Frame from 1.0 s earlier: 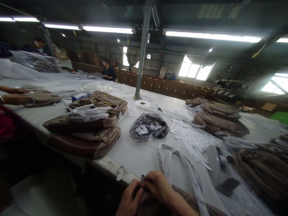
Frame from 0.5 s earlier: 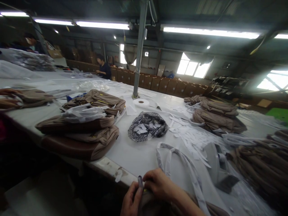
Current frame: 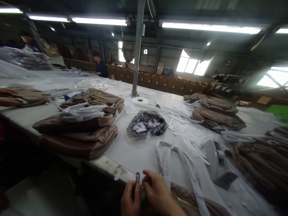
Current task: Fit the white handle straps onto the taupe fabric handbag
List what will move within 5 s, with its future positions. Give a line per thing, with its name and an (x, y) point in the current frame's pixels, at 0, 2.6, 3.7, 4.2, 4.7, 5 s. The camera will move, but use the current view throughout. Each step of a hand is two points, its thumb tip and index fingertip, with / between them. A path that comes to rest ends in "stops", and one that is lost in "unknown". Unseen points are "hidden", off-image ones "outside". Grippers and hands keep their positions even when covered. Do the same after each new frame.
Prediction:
taupe handbag with white-wrapped handles: (180, 205) outside outside outside outside outside
small white zipper-pull wrapping paper: (138, 178) (137, 184) hidden hidden hidden hidden
small white zipper-pull wrapping paper: hidden hidden hidden hidden (196, 212) (173, 198)
left hand: (140, 185)/(140, 186) (140, 194)/(133, 187) (140, 186)/(139, 185) unknown
right hand: (146, 183)/(140, 177) (196, 150)/(197, 151) outside outside (198, 212)/(192, 213) (176, 196)/(170, 200)

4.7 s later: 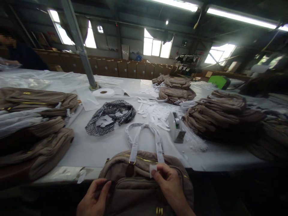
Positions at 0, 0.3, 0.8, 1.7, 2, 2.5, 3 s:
taupe handbag with white-wrapped handles: (144, 190) (140, 190) (134, 189) (139, 186) (138, 187) stops
small white zipper-pull wrapping paper: (153, 170) (135, 170) (127, 163) (117, 174) (116, 176) stops
left hand: (113, 180)/(110, 180) (118, 181)/(121, 176) (119, 180)/(122, 180) (118, 181)/(115, 171) (118, 180)/(120, 183) (117, 182)/(121, 177) (119, 182)/(121, 178)
right hand: (153, 170)/(152, 172) (136, 168)/(134, 172) (127, 161)/(127, 165) (119, 173)/(113, 179) (124, 170)/(118, 169) (117, 180)/(113, 180) (119, 179)/(114, 184)

